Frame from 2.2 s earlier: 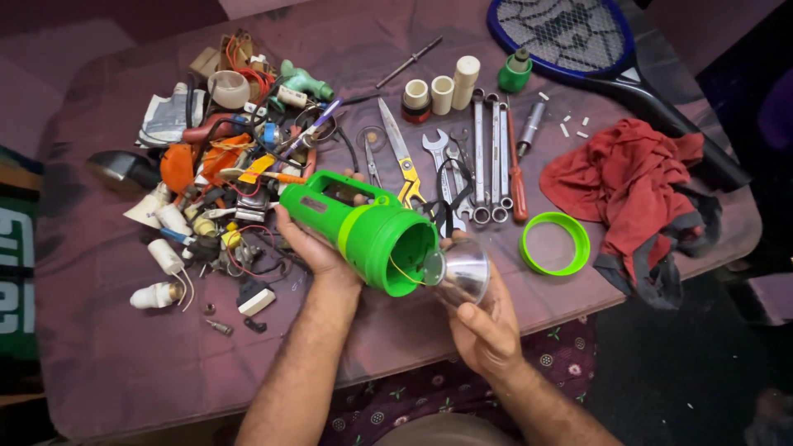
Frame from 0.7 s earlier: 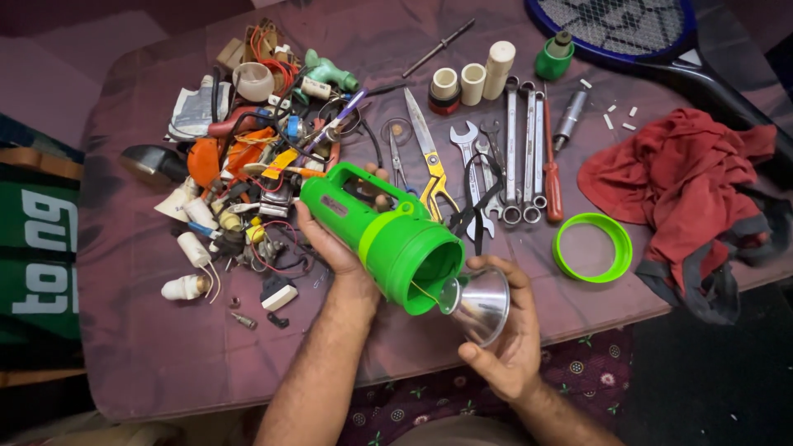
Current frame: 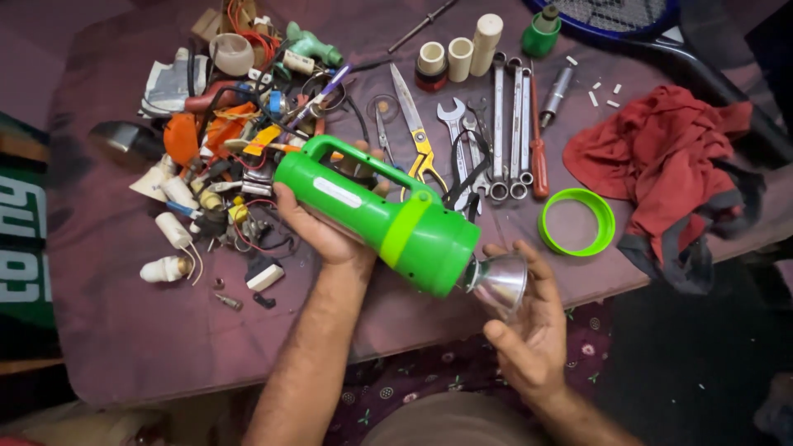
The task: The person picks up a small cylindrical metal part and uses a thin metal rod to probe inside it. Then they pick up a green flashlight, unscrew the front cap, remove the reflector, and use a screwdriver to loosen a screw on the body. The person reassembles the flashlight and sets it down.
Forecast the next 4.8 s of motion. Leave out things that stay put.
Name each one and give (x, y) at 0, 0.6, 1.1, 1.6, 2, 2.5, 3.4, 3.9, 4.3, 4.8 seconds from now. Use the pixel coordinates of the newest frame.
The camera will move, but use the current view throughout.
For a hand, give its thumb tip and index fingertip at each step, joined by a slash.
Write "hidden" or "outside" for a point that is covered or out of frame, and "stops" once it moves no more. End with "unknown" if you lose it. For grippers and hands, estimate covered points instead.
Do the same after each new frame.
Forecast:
green flashlight: (378, 218) (433, 249) (539, 228) (651, 375) (647, 275) (512, 179) (368, 245) (363, 215) (442, 227) (315, 202)
silver cone reflector: (501, 282) (537, 294) (574, 279) (582, 272) (590, 266) (601, 256) (485, 264) (492, 247) (484, 241) (473, 231)
left hand: (270, 184)/(316, 125) (427, 278)/(409, 163) (565, 299)/(540, 156) (627, 414)/(716, 290) (647, 372)/(655, 179) (584, 291)/(496, 86) (347, 285)/(354, 180) (387, 291)/(371, 166) (477, 333)/(458, 176) (165, 219)/(231, 132)
right hand: (487, 326)/(524, 243) (528, 315)/(559, 270) (571, 294)/(587, 258) (603, 300)/(595, 260) (626, 278)/(617, 228) (604, 277)/(613, 222) (472, 288)/(495, 223) (482, 273)/(517, 213) (518, 266)/(556, 214) (463, 279)/(496, 197)

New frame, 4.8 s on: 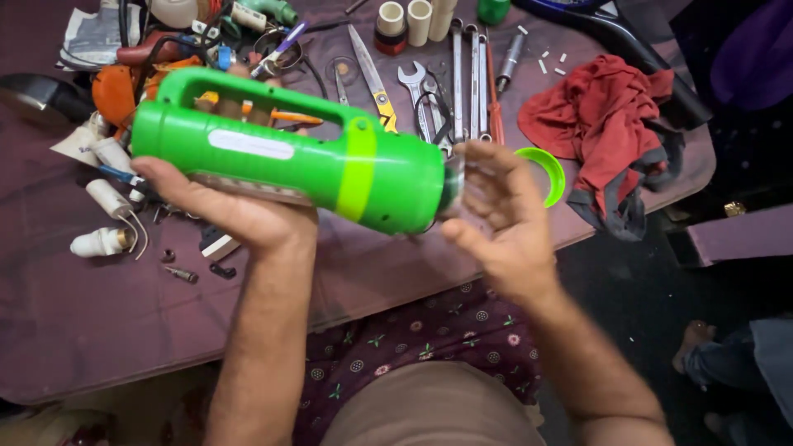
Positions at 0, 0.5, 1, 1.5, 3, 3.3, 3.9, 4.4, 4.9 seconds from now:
green flashlight: (291, 157) (305, 192) (333, 203) (341, 211) (348, 199) (384, 183) (394, 194) (382, 187) (378, 189)
silver cone reflector: (451, 183) (402, 212) (416, 227) (404, 237) (444, 214) (493, 198) (488, 172) hidden hidden
left hand: (128, 166)/(198, 79) (194, 180)/(256, 116) (240, 193)/(296, 153) (251, 190)/(321, 148) (248, 199)/(302, 147) (269, 199)/(302, 170) (344, 234)/(308, 192) stops
right hand: (442, 229)/(472, 150) (376, 267)/(425, 175) (390, 277)/(438, 186) (388, 296)/(438, 203) (417, 267)/(461, 176) (462, 240)/(492, 159) (472, 210)/(471, 133) (462, 203)/(465, 153) (473, 251)/(469, 227)

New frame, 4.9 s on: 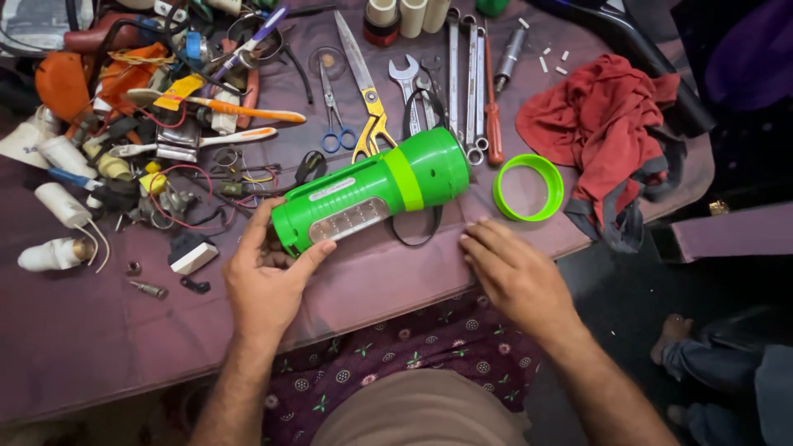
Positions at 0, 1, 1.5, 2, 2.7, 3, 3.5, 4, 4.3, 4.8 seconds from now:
green flashlight: (372, 193) (379, 196) (375, 193) (380, 195) (379, 199) (382, 200) (386, 209) (384, 214) (378, 198) (378, 198)
left hand: (329, 242)/(288, 198) (332, 247)/(279, 197) (331, 246)/(270, 196) (335, 250)/(275, 197) (331, 249)/(281, 198) (333, 249)/(285, 199) (329, 253)/(285, 207) (324, 257)/(271, 207) (292, 259)/(232, 216) (168, 99)/(132, 63)
right hand: (473, 260)/(469, 236) (503, 289)/(511, 277) unknown

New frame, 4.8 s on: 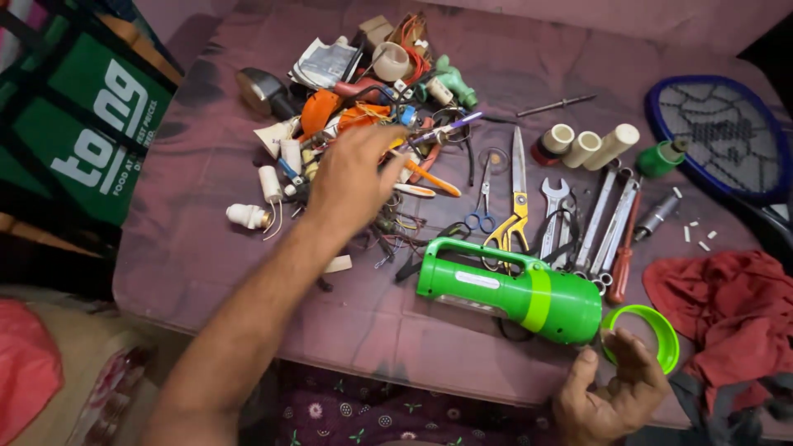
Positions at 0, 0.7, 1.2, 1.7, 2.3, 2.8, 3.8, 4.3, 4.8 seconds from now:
black screwdriver with blue cap: (496, 119) hidden hidden hidden (539, 179) (520, 315) (675, 429) (623, 421) (643, 421)
left hand: (407, 158)/(399, 129) (503, 112)/(502, 113) (503, 108)/(503, 109) (501, 115)/(500, 116) (556, 170)/(563, 143) (538, 312)/(548, 261) (537, 342)/(543, 273) (533, 341)/(536, 279) (542, 337)/(544, 280)
right hand: (591, 351)/(633, 350) (595, 349)/(643, 343) (599, 354)/(649, 347) (598, 355)/(648, 348) (605, 357)/(656, 350) (610, 367)/(658, 365) (657, 408)/(737, 432) (599, 402)/(672, 414) (612, 414)/(708, 428)

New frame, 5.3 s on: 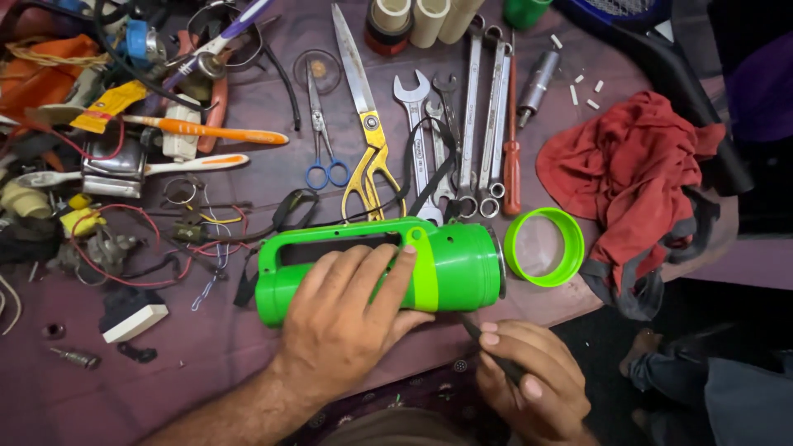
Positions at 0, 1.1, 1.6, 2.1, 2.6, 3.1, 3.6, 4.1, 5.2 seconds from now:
black screwdriver with blue cap: (496, 353) (463, 327) hidden hidden hidden hidden hidden hidden hidden
right hand: (481, 357)/(536, 375) (495, 370)/(483, 341) (498, 344)/(497, 331) (502, 355)/(486, 323) (493, 338)/(496, 320) (484, 348)/(469, 322) (481, 361)/(465, 328) (478, 341)/(477, 326) (485, 345)/(480, 317)

